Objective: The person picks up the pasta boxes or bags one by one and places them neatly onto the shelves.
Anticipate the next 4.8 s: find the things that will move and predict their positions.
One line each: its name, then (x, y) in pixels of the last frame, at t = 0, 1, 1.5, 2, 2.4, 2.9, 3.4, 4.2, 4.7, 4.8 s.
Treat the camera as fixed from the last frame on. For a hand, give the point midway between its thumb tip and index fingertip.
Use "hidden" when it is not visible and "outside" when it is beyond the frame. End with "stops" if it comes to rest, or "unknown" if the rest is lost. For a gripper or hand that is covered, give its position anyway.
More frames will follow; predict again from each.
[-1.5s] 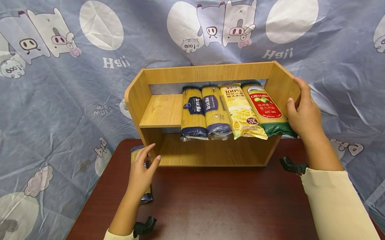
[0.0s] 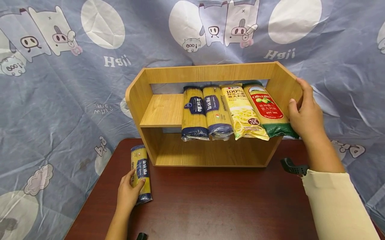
yellow and blue La Sicilia spaghetti bag: (141, 173) (141, 173) (140, 173) (139, 172) (140, 173) (140, 173) (140, 172) (136, 165) (131, 158) (131, 158)
left hand: (143, 175) (142, 185) (140, 182) (139, 180) (141, 179) (143, 180) (143, 179) (138, 174) (136, 171) (135, 170)

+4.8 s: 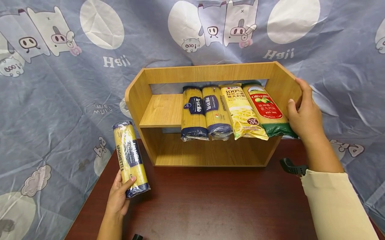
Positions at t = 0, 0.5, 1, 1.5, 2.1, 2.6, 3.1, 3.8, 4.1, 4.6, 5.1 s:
yellow and blue La Sicilia spaghetti bag: (131, 158) (128, 155) (125, 151) (139, 149) (150, 148) (154, 146) (158, 139) (161, 128) (163, 124) stops
left hand: (135, 171) (133, 170) (132, 169) (142, 169) (150, 165) (154, 161) (158, 152) (157, 136) (159, 131) (154, 131) (162, 143)

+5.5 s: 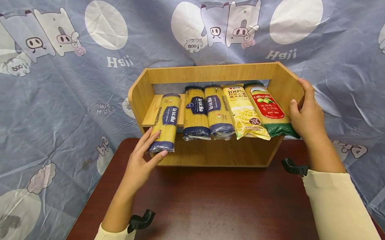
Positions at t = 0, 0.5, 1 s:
yellow and blue La Sicilia spaghetti bag: (167, 122) (170, 118) (174, 112)
left hand: (167, 142) (173, 136) (177, 128)

